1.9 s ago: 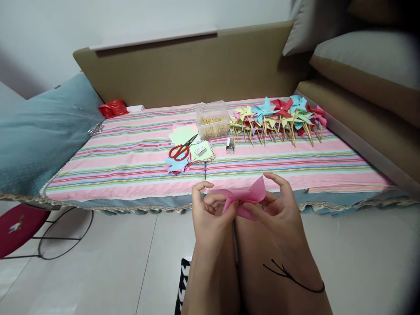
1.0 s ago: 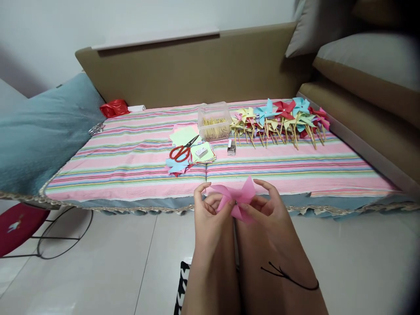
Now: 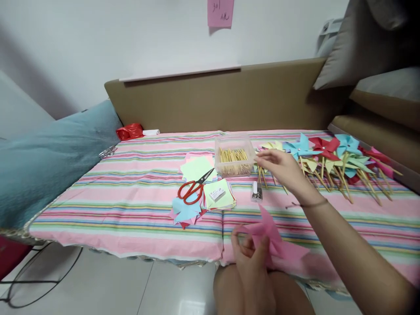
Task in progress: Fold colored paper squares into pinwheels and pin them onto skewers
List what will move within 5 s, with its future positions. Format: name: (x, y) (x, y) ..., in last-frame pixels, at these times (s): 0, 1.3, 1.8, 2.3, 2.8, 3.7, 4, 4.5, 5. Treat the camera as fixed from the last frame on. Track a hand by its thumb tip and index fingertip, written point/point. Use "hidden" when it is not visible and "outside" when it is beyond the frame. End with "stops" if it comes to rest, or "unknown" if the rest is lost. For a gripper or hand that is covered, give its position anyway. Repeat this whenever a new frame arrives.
pink paper pinwheel: (269, 240) (249, 222) (258, 174) (267, 186) (267, 188) (251, 192) (254, 189) (252, 186) (239, 174)
wooden skewer: hidden hidden (262, 165) (273, 179) (271, 182) (262, 187) (263, 188) (261, 188) (258, 192)
left hand: (262, 232)/(239, 224) (237, 218)/(231, 212) (254, 167)/(243, 163) (260, 177)/(249, 173) (263, 179)/(248, 174) (248, 179)/(243, 179) (249, 180)/(243, 179) (250, 178)/(240, 175) (238, 173)/(224, 174)

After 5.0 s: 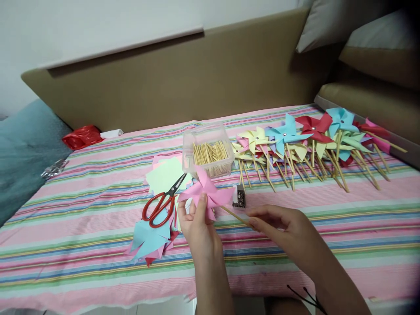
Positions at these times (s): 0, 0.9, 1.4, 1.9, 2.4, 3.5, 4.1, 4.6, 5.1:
pink paper pinwheel: (206, 193) (212, 167) (283, 133) (305, 119) (311, 124) stops
wooden skewer: (235, 215) (234, 195) (287, 174) (315, 149) hidden hidden hidden hidden hidden
light green paper square: (190, 209) (190, 209) (190, 209) (190, 209) (190, 209) (190, 209) (182, 216) (180, 214) (188, 207)
small white labeled box: (189, 208) (189, 208) (189, 208) (189, 208) (189, 208) (164, 210) (157, 215) (157, 215) (171, 215)
left hand: (205, 193)/(189, 193) (177, 185)/(180, 181) (202, 188)/(191, 188) (192, 194)/(192, 196) (162, 200)/(163, 202) (163, 207)/(158, 205) (158, 211)/(152, 211) (157, 211)/(152, 210) (175, 211)/(167, 214)
right hand: (247, 219)/(242, 218) (243, 213)/(242, 219) (294, 186)/(293, 185) (316, 157)/(316, 158) (346, 159)/(338, 162) (196, 226)/(190, 217) (199, 225)/(194, 220) (199, 221)/(198, 226) (205, 203)/(209, 206)

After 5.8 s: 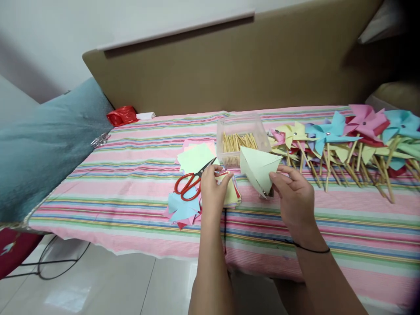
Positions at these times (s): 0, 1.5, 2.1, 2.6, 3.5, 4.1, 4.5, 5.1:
light green paper square: (259, 169) (272, 180) (273, 179) (269, 180) (265, 187) (262, 200) (266, 199) (267, 195)
small white labeled box: (220, 179) hidden (226, 188) stops
left hand: (232, 174)/(225, 171) (269, 178)/(265, 175) (272, 178)/(265, 173) (273, 179)/(261, 168) (252, 171)/(246, 172) (257, 180)/(254, 176) (266, 187)/(261, 179) (268, 189)/(263, 182)
right hand: (271, 174)/(273, 171) (291, 188)/(283, 186) (279, 179)/(281, 179) (276, 182)/(279, 180) (270, 183)/(282, 165) (263, 193)/(270, 169) (266, 191)/(271, 168) (269, 186)/(276, 164)

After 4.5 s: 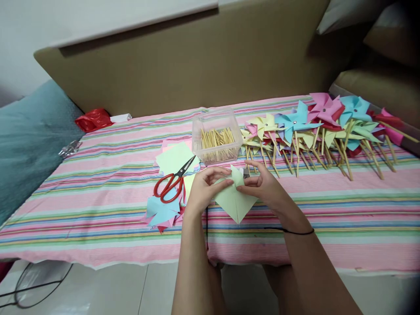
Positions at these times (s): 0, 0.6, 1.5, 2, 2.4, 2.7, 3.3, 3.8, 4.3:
light green paper square: (236, 194) (237, 190) (238, 181) (235, 181) (236, 181) (238, 180) (239, 177) (242, 175) (243, 174)
left hand: (235, 182)/(231, 175) (237, 184)/(233, 178) (239, 172)/(221, 160) (237, 171)/(217, 160) (237, 172)/(217, 160) (239, 170)/(222, 160) (233, 166)/(217, 161) (230, 168)/(215, 160) (237, 169)/(230, 165)
right hand: (237, 187)/(244, 162) (238, 181)/(248, 158) (242, 171)/(258, 155) (238, 173)/(254, 155) (239, 174)/(254, 155) (242, 171)/(258, 156) (244, 169)/(261, 156) stops

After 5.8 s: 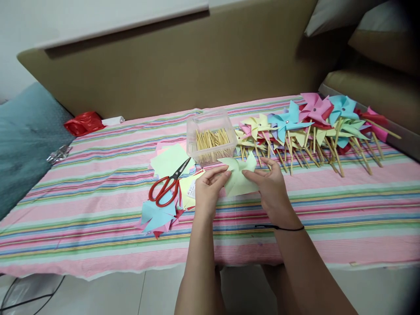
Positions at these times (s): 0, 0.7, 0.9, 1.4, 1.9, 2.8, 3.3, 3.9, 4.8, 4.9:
light green paper square: (238, 175) (239, 174) (239, 174) (238, 174) (236, 176) (237, 181) (236, 181) (234, 180) (216, 171) (214, 170)
left hand: (232, 171)/(229, 167) (238, 177)/(238, 174) (236, 176)/(236, 173) (235, 174)/(235, 175) (224, 166)/(226, 171) (237, 177)/(216, 175) (237, 179)/(219, 172) (232, 178)/(214, 172) (212, 168)/(196, 167) (209, 168)/(195, 167)
right hand: (243, 169)/(260, 158) (241, 169)/(257, 157) (239, 169)/(256, 157) (239, 171)/(255, 157) (239, 171)/(255, 156) (238, 175)/(251, 158) (237, 176)/(249, 158) (237, 175)/(247, 156) (247, 169)/(246, 152) (238, 178)/(232, 169)

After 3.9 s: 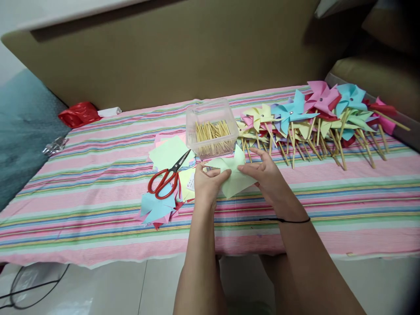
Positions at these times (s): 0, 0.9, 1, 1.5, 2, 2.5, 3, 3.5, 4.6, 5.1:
light green paper square: (234, 172) (216, 163) (214, 162) (217, 158) (226, 157) (230, 157) (227, 158) (237, 161) (216, 169) (212, 166)
left hand: (233, 170)/(213, 164) (211, 160)/(195, 159) (208, 159)/(194, 159) (215, 159)/(193, 162) (226, 160)/(202, 163) (231, 161)/(205, 161) (226, 159)/(203, 161) (232, 164)/(217, 155) (214, 169)/(194, 162) (211, 167)/(190, 162)
right hand: (238, 166)/(248, 148) (248, 160)/(248, 142) (239, 169)/(232, 160) (229, 169)/(230, 168) (231, 163)/(235, 163) (234, 161)/(240, 162) (233, 162)/(257, 154) (241, 164)/(255, 148) (254, 157)/(254, 156) (245, 171)/(241, 174)

